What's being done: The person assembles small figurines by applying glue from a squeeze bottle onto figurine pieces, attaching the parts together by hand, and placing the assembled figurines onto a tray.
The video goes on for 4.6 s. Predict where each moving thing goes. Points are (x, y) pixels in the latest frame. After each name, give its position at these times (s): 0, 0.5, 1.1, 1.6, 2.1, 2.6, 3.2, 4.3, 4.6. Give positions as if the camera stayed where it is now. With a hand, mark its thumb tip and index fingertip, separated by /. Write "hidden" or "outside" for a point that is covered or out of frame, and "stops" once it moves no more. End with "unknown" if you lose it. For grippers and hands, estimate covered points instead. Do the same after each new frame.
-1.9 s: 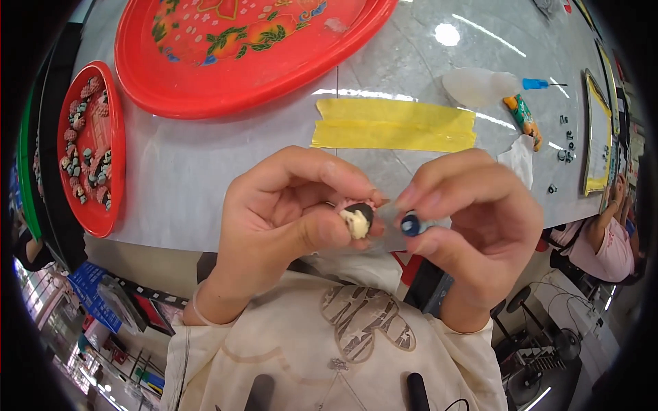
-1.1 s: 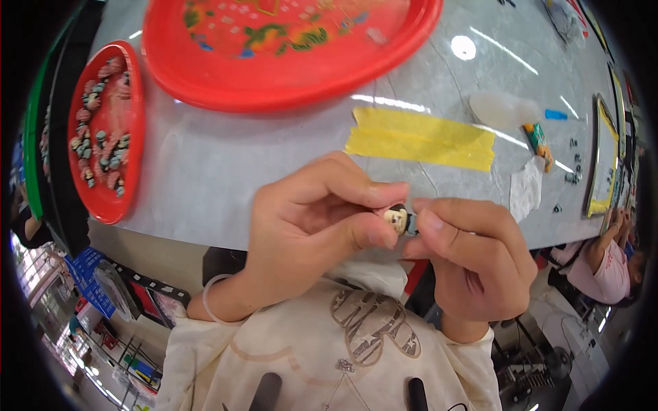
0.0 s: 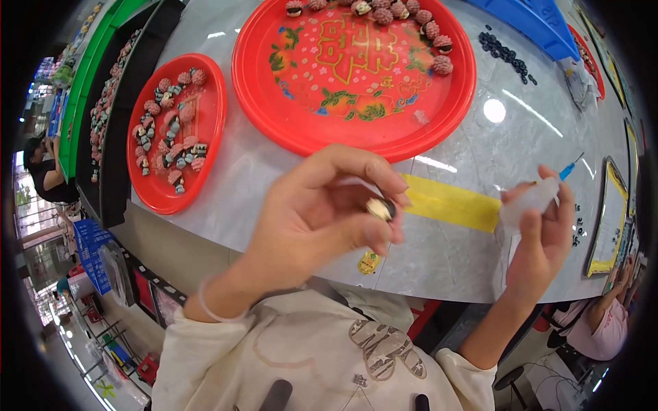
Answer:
glue squeeze bottle with blue needle tip: (531, 201) (523, 264) (502, 289) (524, 184) (508, 181) stops
figurine head with pink hat: (380, 210) (406, 246) (409, 250) (396, 249) (385, 253) (408, 253) (414, 265) (184, 86) (184, 86)
small blue figurine body: hidden hidden hidden hidden hidden (439, 269) (432, 281) (183, 98) (183, 98)
figurine head with pink hat: (294, 8) (294, 8) (294, 8) (294, 8) (294, 8) (294, 8) (294, 8) (294, 8) (319, 52)
left hand: (398, 234)/(393, 196) (406, 255)/(409, 226) (410, 257)/(410, 230) (413, 261)/(401, 234) (402, 256)/(397, 231) (418, 258)/(411, 223) (415, 274)/(409, 241) (203, 35)/(233, 12) (315, 31)/(322, 18)
right hand: (531, 210)/(535, 177) (539, 292)/(541, 235) (495, 337)/(523, 275) (514, 197)/(541, 181) (580, 209)/(586, 200) (453, 274)/(466, 252) (436, 271)/(456, 259) (565, 271)/(559, 228) (564, 247)/(559, 224)

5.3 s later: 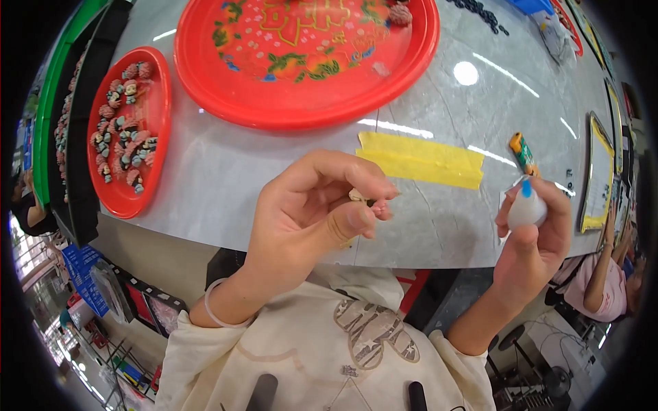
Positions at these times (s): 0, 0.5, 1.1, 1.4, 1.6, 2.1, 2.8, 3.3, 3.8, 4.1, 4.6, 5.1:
glue squeeze bottle with blue needle tip: (526, 210) (513, 223) (498, 257) (554, 203) (501, 140) (488, 134) stops
figurine head with pink hat: (367, 202) (384, 218) (381, 213) (388, 213) (370, 216) (367, 216) (381, 218) (388, 223) (391, 221) (391, 223) (396, 234) (365, 220)
small blue figurine body: hidden hidden hidden hidden hidden hidden (490, 215) (469, 217) (435, 229) (414, 232) (411, 238) (381, 232)
left hand: (372, 223)/(370, 189) (383, 232)/(378, 193) (377, 217)/(376, 192) (378, 216)/(382, 191) (367, 215)/(368, 193) (370, 219)/(361, 192) (372, 224)/(382, 193) (380, 227)/(382, 196) (388, 231)/(381, 189) (386, 239)/(377, 196) (388, 235)/(384, 219) (381, 271)/(375, 191)
right hand: (531, 235)/(537, 181) (542, 266)/(529, 192) (496, 299)/(535, 232) (550, 221)/(571, 193) (496, 154)/(526, 134) (558, 203)/(562, 193) (519, 218)/(491, 197) (483, 223)/(483, 200) (430, 254)/(455, 223) (402, 244)/(436, 226) (402, 244)/(429, 234) (413, 248)/(416, 241)

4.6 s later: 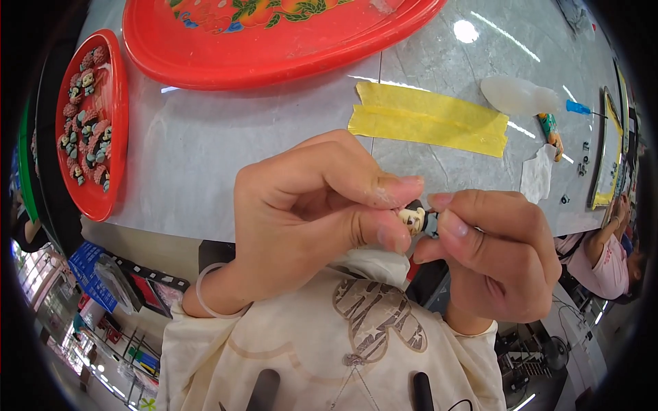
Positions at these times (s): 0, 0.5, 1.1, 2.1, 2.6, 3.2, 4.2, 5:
glue squeeze bottle with blue needle tip: (519, 96) (519, 96) (519, 96) (579, 237) (556, 275) (598, 173) (504, 88) (504, 88)
figurine head with pink hat: (412, 219) (374, 210) hidden hidden hidden hidden hidden hidden
small blue figurine body: (432, 224) (396, 228) hidden hidden hidden hidden hidden hidden
figurine head with pink hat: hidden hidden hidden (415, 202) (410, 200) (414, 209) (392, 204) (425, 216)
small blue figurine body: hidden hidden hidden hidden hidden hidden (560, 194) (446, 225)
left hand: (400, 219)/(395, 199) (398, 285)/(385, 163) outside (408, 215)/(408, 164) (412, 206)/(404, 163) (413, 213)/(401, 171) (397, 213)/(387, 166) (421, 239)/(404, 184)
right hand: (418, 229)/(458, 222) (435, 240)/(441, 231) (582, 185)/(577, 159) (583, 270)/(579, 187) (540, 312)/(576, 237) (580, 192)/(597, 158) (568, 209)/(568, 185) (435, 237)/(480, 234)

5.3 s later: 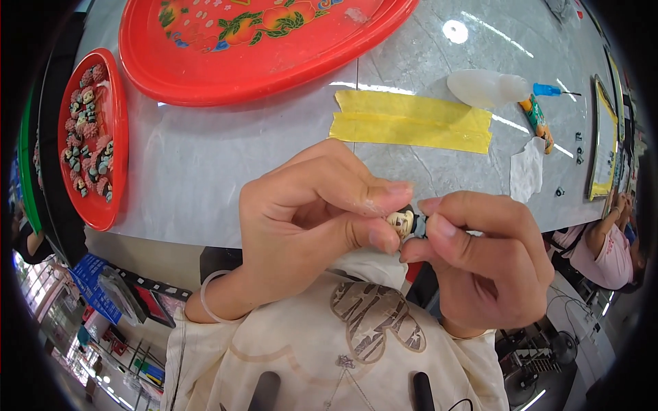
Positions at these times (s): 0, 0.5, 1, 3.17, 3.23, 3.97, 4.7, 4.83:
glue squeeze bottle with blue needle tip: (488, 88) (488, 88) (488, 88) (587, 171) (566, 135) (506, 96) stops
figurine head with pink hat: (401, 222) (413, 227) (72, 127) hidden hidden hidden hidden hidden
small blue figurine body: (419, 226) (433, 232) hidden hidden hidden hidden hidden hidden
figurine head with pink hat: hidden hidden hidden (389, 199) (386, 201) (372, 202) (398, 211) (396, 209)
small blue figurine body: (559, 192) (559, 192) hidden hidden hidden (560, 192) (503, 219) (466, 221)
left hand: (399, 234)/(384, 204) (404, 243)/(399, 203) (83, 146)/(96, 92) (374, 205)/(378, 165) (368, 206)/(379, 165) (366, 205)/(354, 173) (395, 219)/(384, 166) (397, 225)/(381, 164)
right hand: (413, 227)/(447, 227) (430, 235)/(453, 232) (504, 256)/(529, 230) (586, 211)/(588, 164) (565, 151)/(574, 124) (562, 198)/(567, 188) (522, 235)/(512, 198) (479, 248)/(490, 205)

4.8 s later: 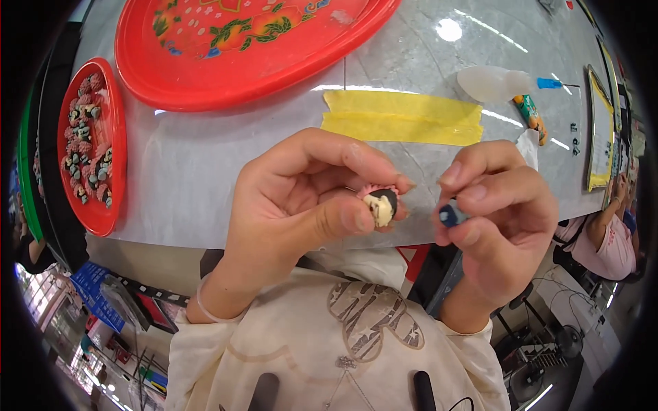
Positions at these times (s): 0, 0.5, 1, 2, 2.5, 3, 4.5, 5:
glue squeeze bottle with blue needle tip: (496, 83) (496, 83) (496, 83) (496, 83) (496, 83) (496, 83) (529, 245) (543, 120)
figurine head with pink hat: (379, 204) (380, 211) (323, 198) hidden hidden hidden hidden hidden
small blue figurine body: (451, 214) (409, 216) (347, 212) hidden hidden hidden hidden hidden
figurine head with pink hat: hidden hidden hidden outside outside (291, 54) (369, 192) (370, 193)
left hand: (377, 218)/(366, 161) (379, 232)/(366, 181) (348, 259)/(349, 166) (99, 141)/(75, 120) outside (316, 83)/(320, 43) (360, 207)/(366, 159) (377, 206)/(364, 161)
right hand: (466, 240)/(477, 196) (388, 240)/(434, 217) (402, 236)/(408, 223) (511, 189)/(495, 178) (529, 191)/(516, 178) (543, 135)/(545, 111) (498, 316)/(547, 221) (538, 141)/(563, 117)

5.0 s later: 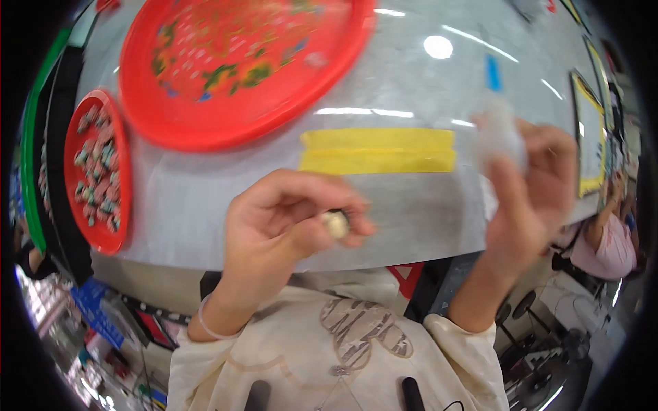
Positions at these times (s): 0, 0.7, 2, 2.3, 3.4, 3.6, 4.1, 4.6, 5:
glue squeeze bottle with blue needle tip: (500, 139) (441, 107) (441, 107) (441, 107) (441, 107) (441, 107) (441, 107) (437, 103) (506, 188)
figurine head with pink hat: (335, 223) (323, 226) (352, 235) (356, 226) hidden hidden hidden hidden hidden
small blue figurine body: hidden (559, 143) (374, 237) (373, 227) hidden hidden hidden hidden hidden
figurine head with pink hat: hidden hidden hidden hidden hidden hidden hidden (218, 89) (305, 218)
bunch of pink figurine heads: outside outside outside outside outside outside (312, 1) (275, 44) (275, 44)
left hand: (332, 236)/(328, 196) (321, 236)/(319, 202) (345, 261)/(336, 212) (357, 252)/(343, 208) (99, 169)/(80, 139) (81, 144)/(81, 124) outside (225, 110)/(237, 75) (327, 263)/(311, 194)
right hand: (498, 160)/(527, 130) (561, 150)/(560, 134) (369, 249)/(396, 230) (373, 233)/(386, 222) (511, 216)/(500, 201) (519, 209)/(512, 197) (520, 206)/(511, 197) (450, 120)/(450, 86) (521, 224)/(512, 146)

